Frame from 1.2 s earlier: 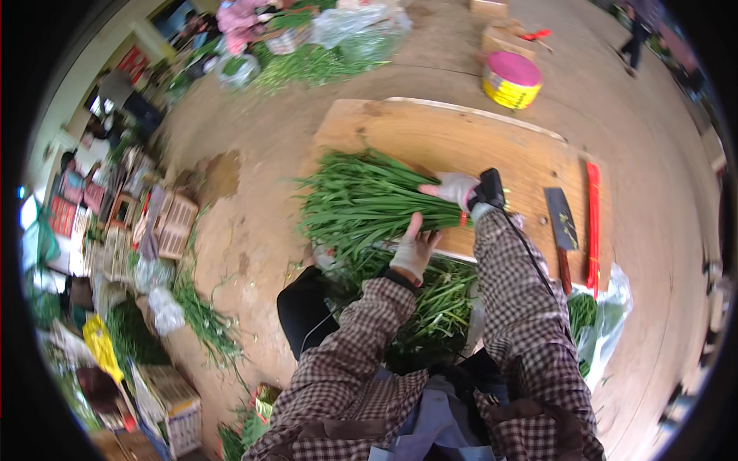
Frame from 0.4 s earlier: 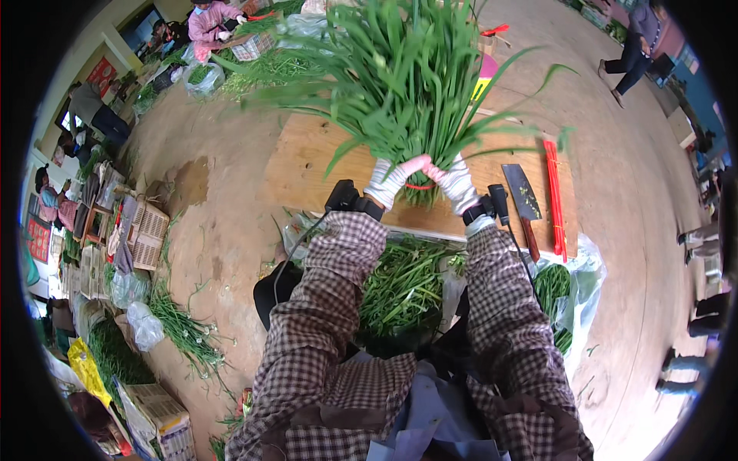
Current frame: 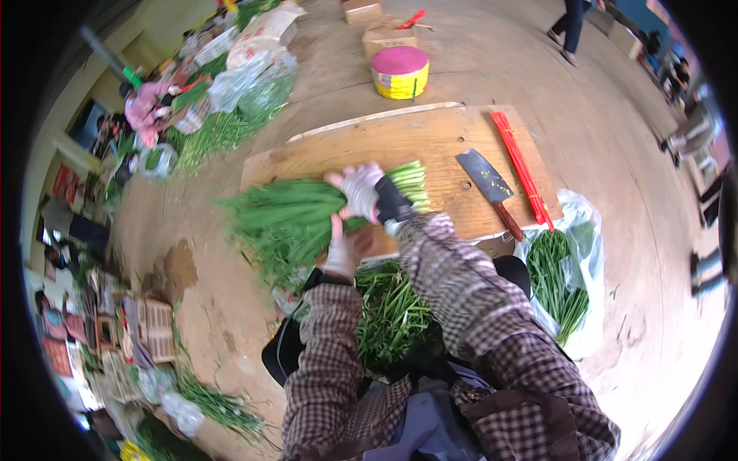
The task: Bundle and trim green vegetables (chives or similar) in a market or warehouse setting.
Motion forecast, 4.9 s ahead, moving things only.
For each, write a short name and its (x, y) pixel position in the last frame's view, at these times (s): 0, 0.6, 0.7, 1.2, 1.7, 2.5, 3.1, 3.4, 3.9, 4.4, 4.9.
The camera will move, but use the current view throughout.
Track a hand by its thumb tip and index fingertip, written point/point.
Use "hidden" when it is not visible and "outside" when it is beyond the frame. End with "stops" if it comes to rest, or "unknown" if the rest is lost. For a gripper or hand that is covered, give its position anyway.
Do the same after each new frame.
bunch of green chives with red tie: (317, 213) (331, 212) (331, 207) (330, 221) (330, 221) (325, 227) (319, 216) (252, 229) (234, 306) (221, 318) (187, 338)
cleaver with wooden handle: (489, 184) (489, 182) (488, 182) (433, 209) (421, 211) (427, 225) (425, 169) (418, 195) (405, 244) (458, 198) (447, 178)
left hand: (337, 215)/(364, 214) (399, 221)/(390, 167) (398, 214)/(391, 167) (396, 217)/(387, 180) (400, 218)/(391, 181) (393, 231)/(383, 180) (354, 228)/(349, 185) (274, 238)/(230, 199) (200, 307)/(169, 254) (141, 343)/(141, 279) (129, 386)/(117, 349)
right hand: (345, 214)/(337, 174) (501, 216)/(505, 199) (502, 213)/(503, 196) (443, 246)/(449, 227) (424, 246)/(433, 235) (437, 243)/(443, 237) (450, 178)/(450, 174) (452, 236)/(446, 226) (448, 253)/(447, 241) (476, 220)/(470, 203) (468, 197)/(455, 181)

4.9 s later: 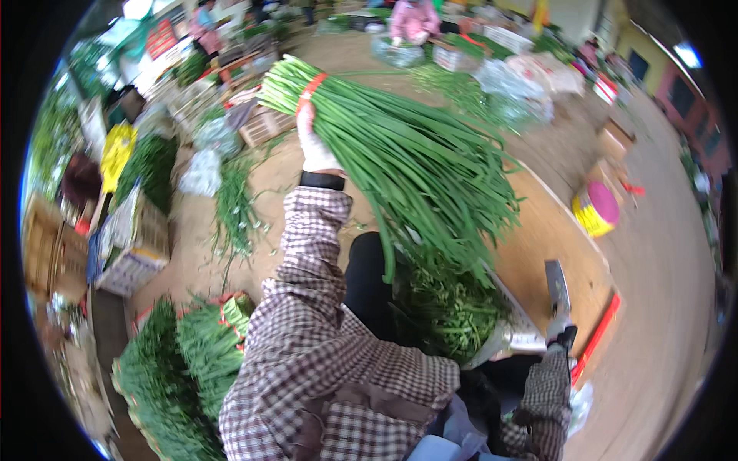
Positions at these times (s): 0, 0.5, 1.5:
bunch of green chives with red tie: (392, 150) (362, 225) (205, 273)
left hand: (304, 99)/(328, 81) (293, 176)/(318, 128) (226, 309)/(232, 293)
right hand: (554, 313)/(559, 297) (382, 216)/(389, 117) (209, 231)/(184, 243)

